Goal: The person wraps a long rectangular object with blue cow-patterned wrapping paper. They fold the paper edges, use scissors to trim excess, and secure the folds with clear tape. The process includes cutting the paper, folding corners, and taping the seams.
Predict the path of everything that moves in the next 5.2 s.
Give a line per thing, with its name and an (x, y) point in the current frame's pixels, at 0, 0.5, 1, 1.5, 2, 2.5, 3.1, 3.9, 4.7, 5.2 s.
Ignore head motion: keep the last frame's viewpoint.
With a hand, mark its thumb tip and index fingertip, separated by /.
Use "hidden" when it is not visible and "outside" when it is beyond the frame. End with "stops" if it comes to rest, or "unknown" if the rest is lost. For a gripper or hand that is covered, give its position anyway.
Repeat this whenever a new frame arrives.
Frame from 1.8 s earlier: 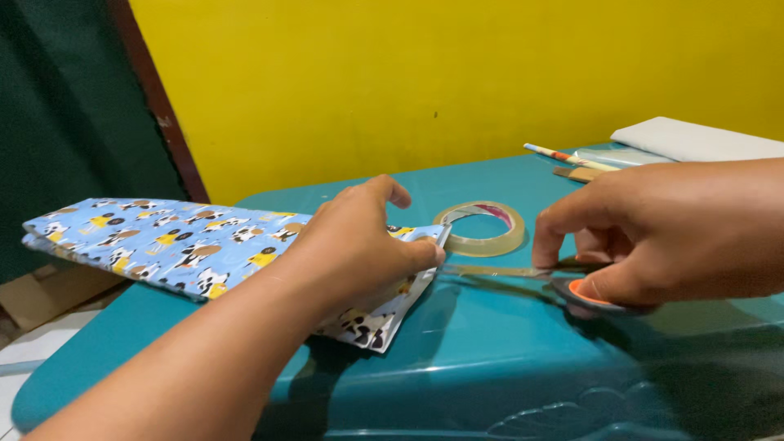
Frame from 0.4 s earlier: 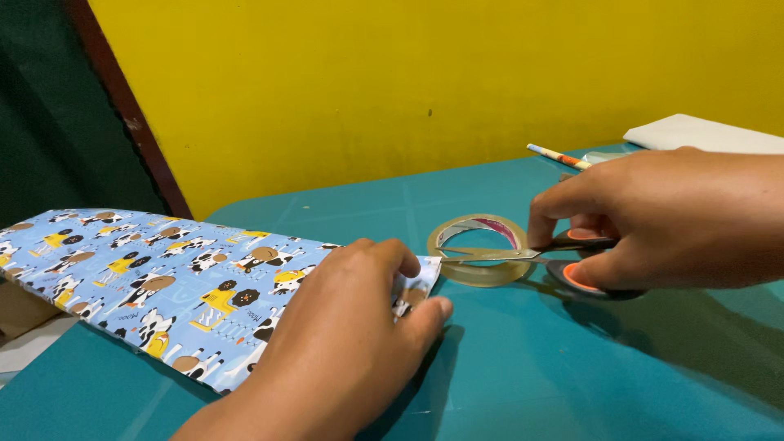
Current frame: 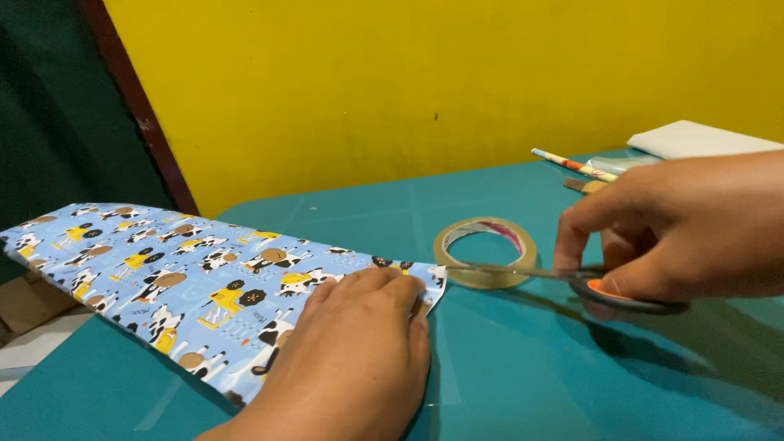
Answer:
long package in blue cow-patterned wrapping paper: (208, 288) (223, 282) (217, 284) (203, 275) (208, 273) (210, 274) (210, 276) (217, 301) (227, 306) (231, 306)
scissors with black and orange handles: (573, 277) (588, 284) (528, 315) (473, 315) (475, 311) (483, 310) (485, 310) (471, 305) (460, 300) (458, 297)
left hand: (419, 315)/(407, 295) (397, 263)/(404, 255) (391, 264)/(387, 269) (384, 258)/(391, 259) (389, 258)/(394, 254) (389, 258)/(394, 254) (389, 258)/(394, 254) (376, 251)/(373, 267) (385, 269)/(403, 246) (387, 267)/(395, 224)
right hand: (598, 300)/(585, 285) (610, 301)/(613, 300) (548, 326)/(561, 329) (457, 326)/(504, 349) (452, 317)/(512, 356) (465, 309)/(506, 338) (466, 314)/(518, 349) (463, 303)/(502, 339) (448, 296)/(504, 331) (441, 298)/(493, 326)

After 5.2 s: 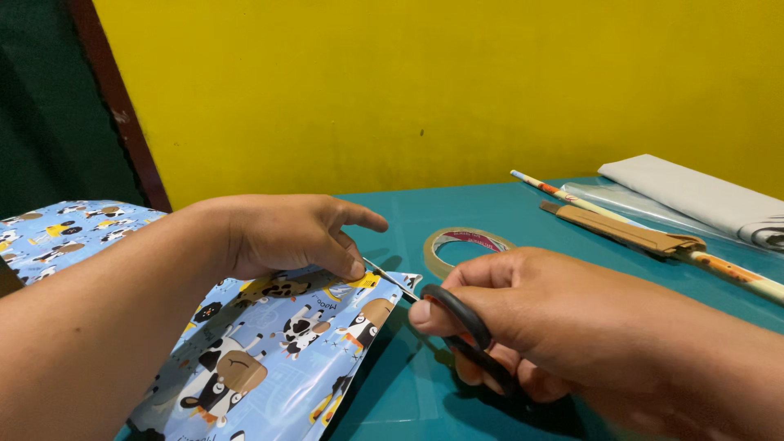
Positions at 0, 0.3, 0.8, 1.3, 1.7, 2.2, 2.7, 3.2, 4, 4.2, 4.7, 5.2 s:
long package in blue cow-patterned wrapping paper: (208, 304) (209, 304) (208, 299) (157, 286) (163, 294) (163, 294) (210, 278) (186, 287) (196, 284) (203, 282) (197, 288) (199, 277)
scissors with black and orange handles: (434, 307) (430, 307) (429, 305) (468, 286) (515, 281) (442, 338) (435, 360) (440, 351) (430, 362) (434, 351) (452, 299) (415, 313)
left hand: (369, 274)/(380, 232) (366, 273)/(381, 226) (365, 268)/(370, 220) (312, 252)/(318, 236) (303, 421)/(300, 381) (209, 359)/(169, 303) (204, 307)/(169, 278) (288, 428)/(269, 417) (159, 373)/(195, 372) (192, 328)/(218, 342) (203, 333)/(233, 348) (280, 341)/(299, 335)
right hand: (416, 308)/(466, 338) (418, 306)/(453, 343) (411, 309)/(447, 337) (468, 286)/(491, 303) (506, 289)/(526, 287) (467, 347)/(445, 332) (461, 386)/(450, 353) (460, 375)/(453, 348) (445, 392)/(438, 367) (448, 380)/(441, 349) (438, 324)/(445, 304) (411, 334)/(421, 318)

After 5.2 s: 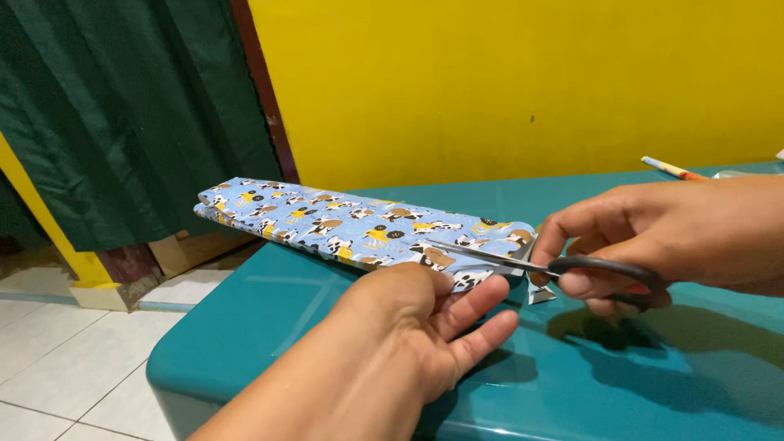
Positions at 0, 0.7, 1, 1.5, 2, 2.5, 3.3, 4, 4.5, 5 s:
long package in blue cow-patterned wrapping paper: (361, 227) (333, 260) (334, 264) (329, 262) (335, 264) stops
scissors with black and orange handles: (546, 271) (474, 394) (455, 402) (499, 418) (447, 408) (432, 409) (414, 414) (416, 412) (408, 413) (415, 417)
left hand: (426, 282)/(435, 283) (308, 379)/(322, 391) (314, 395)/(326, 407) (303, 386)/(315, 403) (306, 383)/(325, 406) (313, 393)/(324, 389) (325, 390)/(324, 379) (308, 364)/(323, 368) (310, 368)/(336, 353) (314, 378)/(321, 361)
right hand: (545, 287)/(550, 278) (491, 406)/(475, 412) (473, 392)/(467, 411) (534, 412)/(511, 436) (464, 398)/(471, 423) (440, 398)/(446, 424) (426, 406)/(445, 438) (434, 407)/(441, 429) (423, 405)/outside (430, 404)/outside

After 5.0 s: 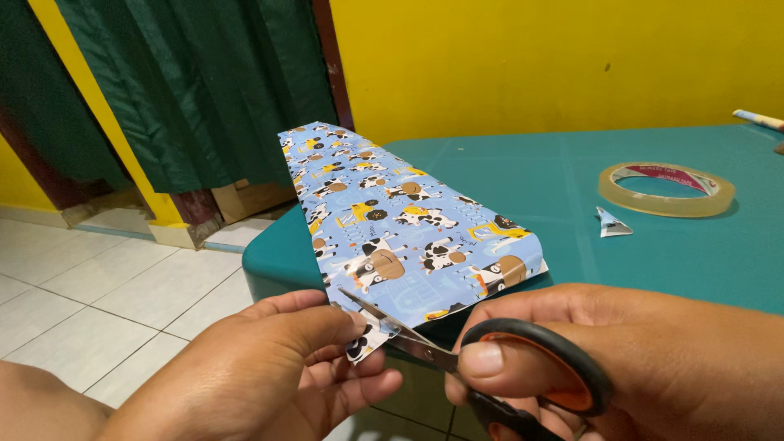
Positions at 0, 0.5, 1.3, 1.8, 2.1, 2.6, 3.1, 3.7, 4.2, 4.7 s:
long package in blue cow-patterned wrapping paper: (383, 212) (384, 214) (388, 213) (391, 214) (391, 214) (391, 214) (391, 216) (390, 215) (358, 205) (358, 205)
scissors with black and orange handles: (453, 361) (438, 354) (441, 348) (436, 344) (429, 340) (435, 346) (428, 339) (439, 336) (568, 210) (673, 223)
larger cow-patterned paper offcut with white back: (368, 337) (369, 337) (374, 336) (381, 333) (384, 330) (386, 337) (381, 340) (367, 353) (541, 207) (688, 287)
left hand: (356, 316)/(363, 303) (351, 324)/(349, 314) (344, 307)/(345, 320) (339, 302)/(344, 310) (344, 296)/(359, 304) (337, 306)/(327, 302) (346, 310)/(363, 321) (337, 297)/(357, 304) (491, 179)/(501, 181) (547, 187)/(563, 189)
right hand: (470, 349)/(482, 392) (453, 354)/(467, 383) (454, 356)/(454, 369) (444, 339)/(447, 361) (437, 338)/(447, 364) (443, 349)/(459, 361) (438, 339)/(442, 352) (451, 334)/(462, 352) (548, 224)/(583, 229) (685, 241)/(696, 234)

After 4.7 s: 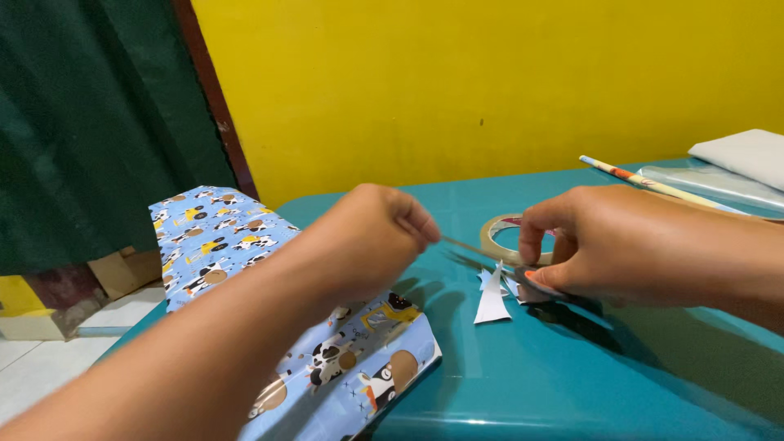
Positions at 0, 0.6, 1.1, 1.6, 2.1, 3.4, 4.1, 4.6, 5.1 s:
long package in blue cow-patterned wrapping paper: (251, 276) (260, 268) (229, 286) (248, 287) (251, 296) (238, 292) (236, 292) (240, 298) (248, 302)
scissors with black and orange handles: (521, 272) (530, 267) (538, 256) (529, 257) (532, 259) (517, 277) (473, 329) (449, 321) (450, 317)
left hand: (415, 250)/(432, 248) (399, 299)/(390, 310) (393, 236)/(375, 242) (415, 228)/(400, 228) (440, 298)/(410, 278) (451, 234)/(450, 216) (471, 236)/(458, 239) (461, 221)/(471, 218) (419, 243)/(455, 217)
right hand: (529, 289)/(539, 279) (541, 281)/(546, 283) (540, 263)/(546, 269) (528, 260)/(549, 286) (515, 259)/(559, 295) (501, 281)/(556, 326) (451, 346)/(550, 392) (436, 349)/(507, 386) (437, 343)/(505, 383)

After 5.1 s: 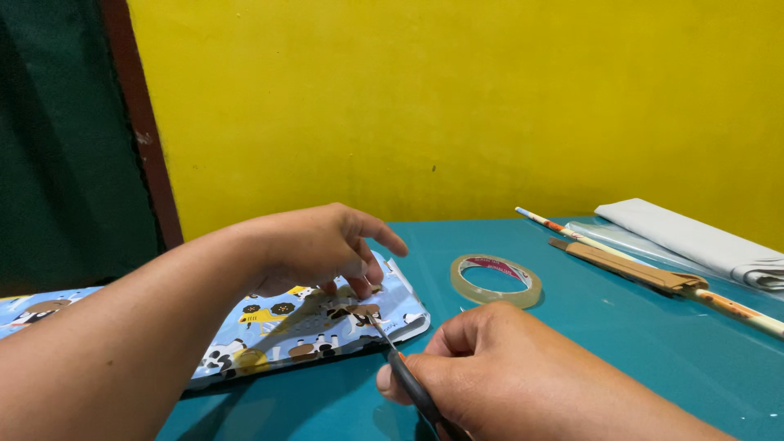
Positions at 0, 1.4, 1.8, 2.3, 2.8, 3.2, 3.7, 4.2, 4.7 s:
scissors with black and orange handles: (394, 353) (389, 343) (383, 332) (385, 330) (388, 324) (386, 313) (383, 309) (378, 304) (370, 297)
left hand: (365, 280)/(399, 257) (355, 261)/(359, 260) (355, 260)/(359, 259) (354, 260)/(358, 259) (356, 260)/(360, 257) (355, 260)/(359, 259) (353, 268)/(359, 261) (348, 261)/(354, 260) (344, 263)/(347, 262)
right hand: (381, 378)/(441, 415) (373, 364)/(427, 408) (373, 353)/(410, 397) (370, 355)/(413, 393) (377, 346)/(410, 386) (369, 321)/(417, 373) (365, 319)/(405, 361) (366, 312)/(408, 334) (363, 305)/(398, 322)

